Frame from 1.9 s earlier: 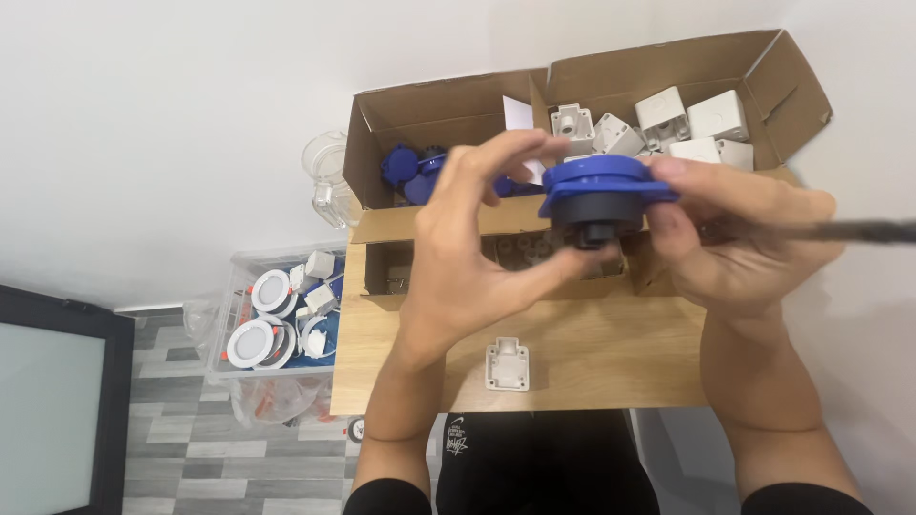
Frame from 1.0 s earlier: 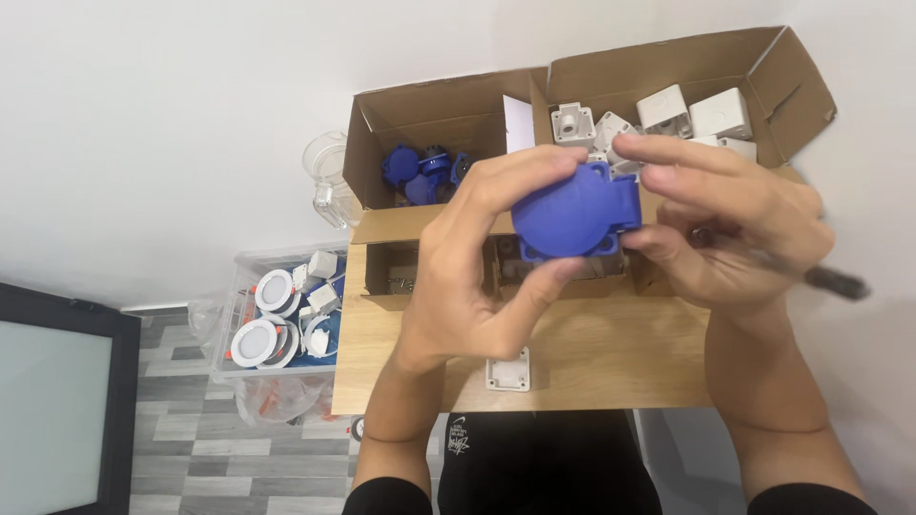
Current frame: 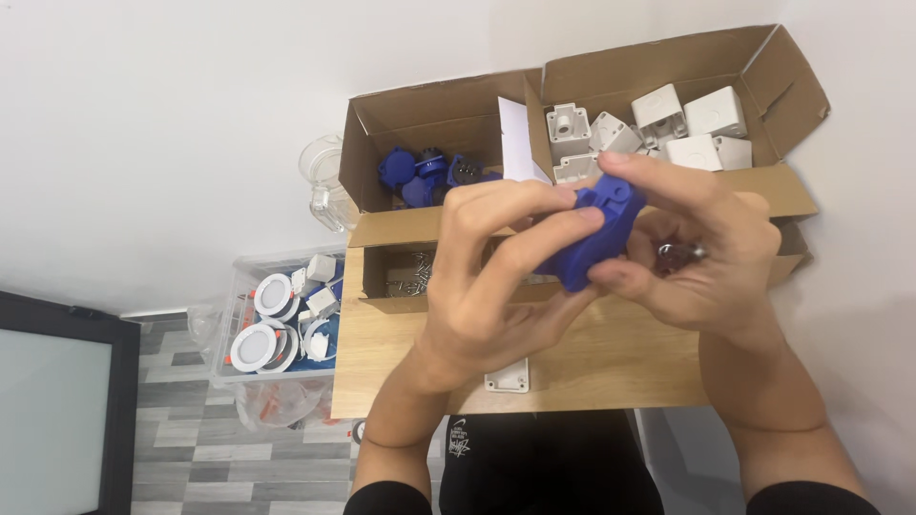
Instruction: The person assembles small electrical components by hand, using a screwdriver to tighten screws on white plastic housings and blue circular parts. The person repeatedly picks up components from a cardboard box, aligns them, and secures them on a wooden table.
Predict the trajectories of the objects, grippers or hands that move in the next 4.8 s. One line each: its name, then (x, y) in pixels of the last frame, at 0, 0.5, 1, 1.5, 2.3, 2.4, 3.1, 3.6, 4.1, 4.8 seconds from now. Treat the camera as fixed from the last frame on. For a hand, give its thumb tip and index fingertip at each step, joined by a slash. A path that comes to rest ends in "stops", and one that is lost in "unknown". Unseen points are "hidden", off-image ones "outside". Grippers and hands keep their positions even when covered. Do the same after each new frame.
blue round socket cover: (594, 232) (596, 235) (577, 231) (594, 218) (560, 230) (536, 216) (536, 207) (562, 228) (423, 156) (446, 177)
orange-handled screwdriver: (678, 255) (706, 258) (733, 271) (685, 221) (609, 201) (587, 203) (580, 214) (608, 198) (560, 238) (541, 351)
left hand: (616, 265)/(587, 211) (608, 251)/(580, 215) (566, 239)/(583, 210) (617, 292)/(569, 186) (576, 294)/(537, 179) (543, 261)/(514, 174) (542, 236)/(506, 178) (563, 263)/(541, 203) (472, 163)/(400, 118) (467, 194)/(452, 151)
right hand: (596, 269)/(620, 164) (616, 252)/(629, 166) (620, 261)/(633, 208) (614, 259)/(611, 167) (607, 199)/(546, 176) (580, 204)/(530, 188) (578, 205)/(526, 177) (619, 197)/(551, 183) (523, 278)/(581, 275) (540, 398)/(494, 362)

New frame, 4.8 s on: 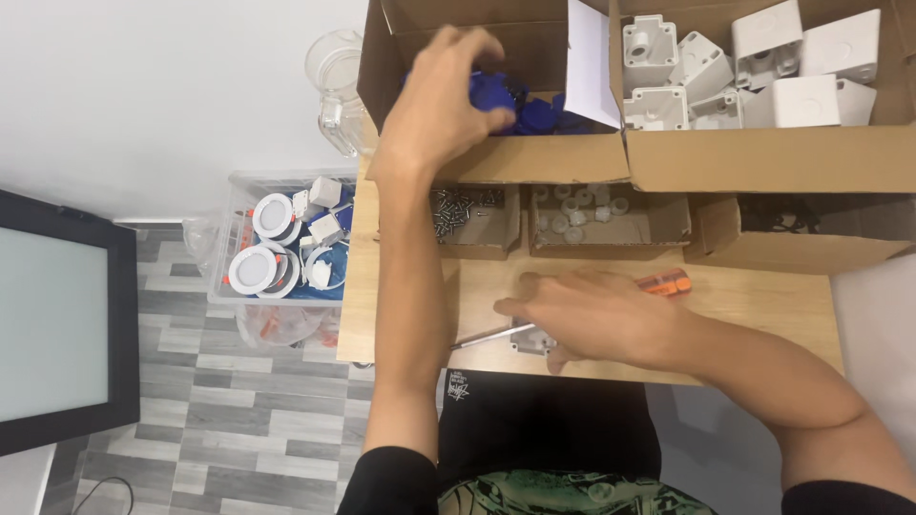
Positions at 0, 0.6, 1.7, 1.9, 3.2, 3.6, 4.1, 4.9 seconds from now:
orange-handled screwdriver: (572, 313) (637, 257) (907, 252) outside (909, 186) (854, 173) (864, 185) (875, 177)
white square plastic housing: (532, 336) (578, 263) (781, 221) (774, 230) (764, 185) (756, 175) stops
left hand: (514, 122)/(502, 62) (579, 110)/(574, 79) (710, 246)/(771, 92) (714, 269)/(761, 82) (719, 256)/(717, 26) (730, 248)/(747, 56) (730, 257)/(762, 64) (736, 255)/(766, 66)
right hand: (565, 363)/(518, 319) (626, 319)/(547, 212) (756, 258)/(822, 126) (758, 269)/(800, 129) (771, 270)/(771, 84) (713, 238)/(755, 67) (690, 236)/(749, 76) (688, 230)/(763, 61)

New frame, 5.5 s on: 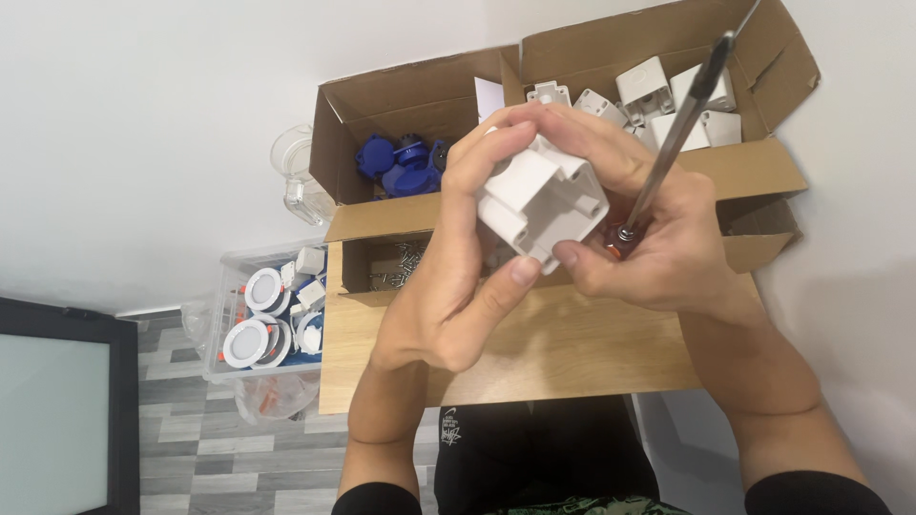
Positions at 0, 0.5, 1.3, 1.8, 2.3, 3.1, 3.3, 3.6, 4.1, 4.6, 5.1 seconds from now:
orange-handled screwdriver: (647, 193) (715, 201) (718, 209) (666, 185) (658, 187) (661, 191) (661, 193) (659, 197) (748, 161) (711, 203) (800, 36)
white square plastic housing: (542, 202) (540, 228) (551, 255) (557, 247) (556, 243) (556, 241) (556, 243) (555, 243) (557, 227) (601, 214) (717, 37)
left hand: (531, 258)/(526, 131) (527, 281)/(481, 194) (565, 308)/(497, 251) (577, 296)/(596, 215) (567, 280)/(597, 222) (560, 281)/(600, 223) (562, 282)/(600, 224) (565, 284)/(599, 225) (568, 262)/(559, 193) (574, 233)/(576, 186) (509, 151)/(461, 101)
right hand: (553, 243)/(547, 126) (650, 234)/(584, 175) (634, 236)/(586, 209) (580, 257)/(556, 192) (578, 256)/(553, 214) (575, 261)/(555, 220) (579, 260)/(556, 224) (555, 228)/(557, 226) (650, 170)/(622, 162) (632, 247)/(579, 145) (688, 45)/(773, 76)

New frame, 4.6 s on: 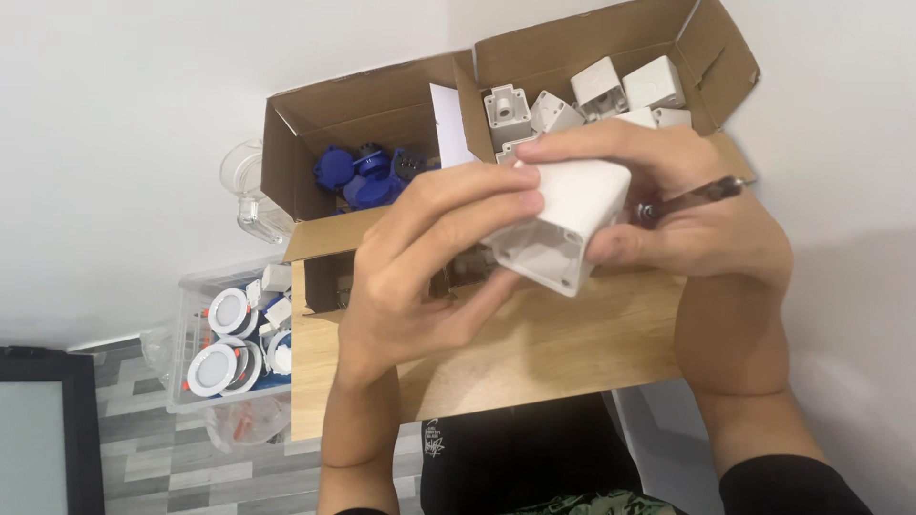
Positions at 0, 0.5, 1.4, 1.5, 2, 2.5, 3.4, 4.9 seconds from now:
orange-handled screwdriver: (666, 207) (741, 33) (616, 79) (574, 140) (514, 329) (616, 322) (592, 319) (611, 331)
white square plastic housing: (561, 222) (662, 37) (560, 122) hidden hidden hidden hidden hidden
assembled white and blue socket: (281, 310) (281, 310) (281, 310) (281, 310) (281, 310) (278, 317) (280, 323) (488, 414)
left hand: (535, 244)/(532, 198) (463, 163)/(407, 116) (372, 333)/(331, 299) (261, 367)/(233, 343) (191, 381)/(183, 379) (308, 316)/(282, 308) (293, 322)/(258, 318) (515, 472)/(463, 386)
right hand: (592, 255)/(534, 153) (637, 45)/(718, 73) (595, 85)/(588, 85) (579, 144)/(573, 142) (519, 332)/(489, 337) (609, 318)/(603, 321) (573, 310)/(567, 315) (494, 429)/(499, 367)

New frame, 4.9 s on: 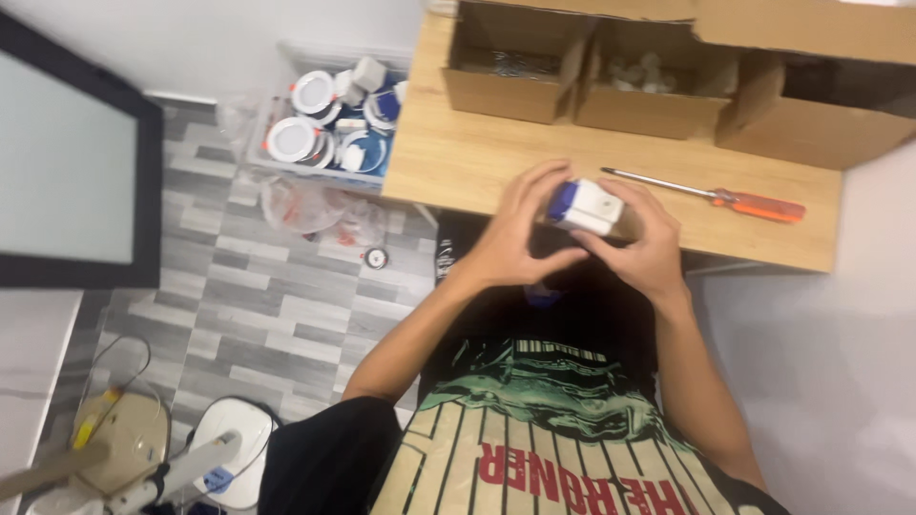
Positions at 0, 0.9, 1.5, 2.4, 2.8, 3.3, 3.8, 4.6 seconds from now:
assembled white and blue socket: (585, 207) (588, 203) (591, 202) (592, 199) (601, 198) (599, 196) (594, 198) (604, 191)
small white cable gland: (605, 206) (599, 204) (601, 205) (601, 203) (604, 195) (607, 184) (604, 112) hidden
left hand: (587, 262)/(574, 175) (606, 214)/(611, 196) (609, 215)/(611, 190) (610, 215)/(577, 211) (607, 205)/(613, 195) (617, 192)/(618, 177) (608, 111)/(620, 102) (621, 170)/(635, 162)
right hand: (572, 235)/(603, 181) (580, 226)/(601, 182) (583, 218)/(604, 182) (585, 219)/(604, 181) (581, 220)/(604, 183) (580, 222)/(604, 184) (585, 222)/(607, 178) (583, 243)/(616, 185)

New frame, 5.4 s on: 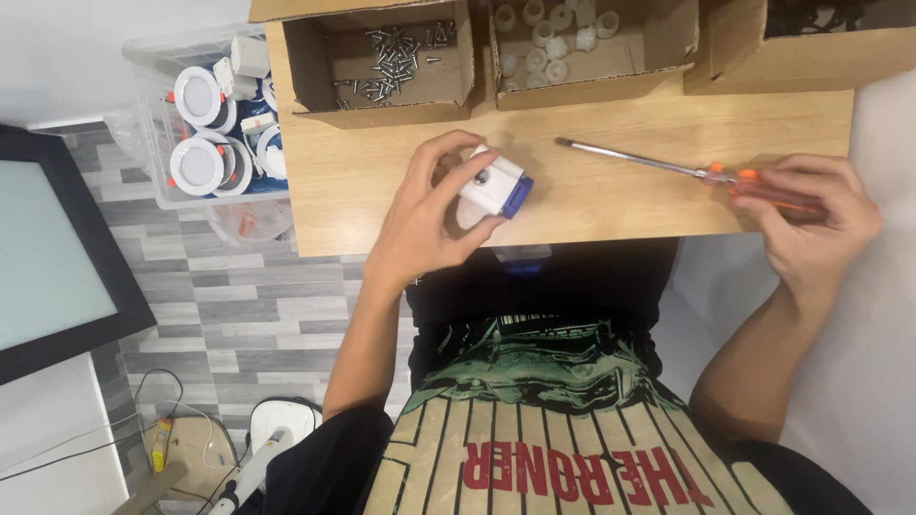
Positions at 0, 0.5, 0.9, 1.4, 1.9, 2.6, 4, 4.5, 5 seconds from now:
orange-handled screwdriver: (698, 173) (685, 223) (679, 220) (678, 224) (671, 223) (671, 221) (672, 223) stops
left hand: (501, 214)/(494, 153) (526, 217)/(501, 168) (529, 215)/(504, 169) (528, 213)/(505, 171) stops
right hand: (732, 187)/(768, 172) (771, 224)/(765, 209) (757, 223)/(752, 208) (757, 214)/(740, 213) (723, 244)/(736, 215) (725, 233)/(731, 212) (729, 227)/(736, 209) (741, 222)/(729, 203) (724, 247)/(743, 231)

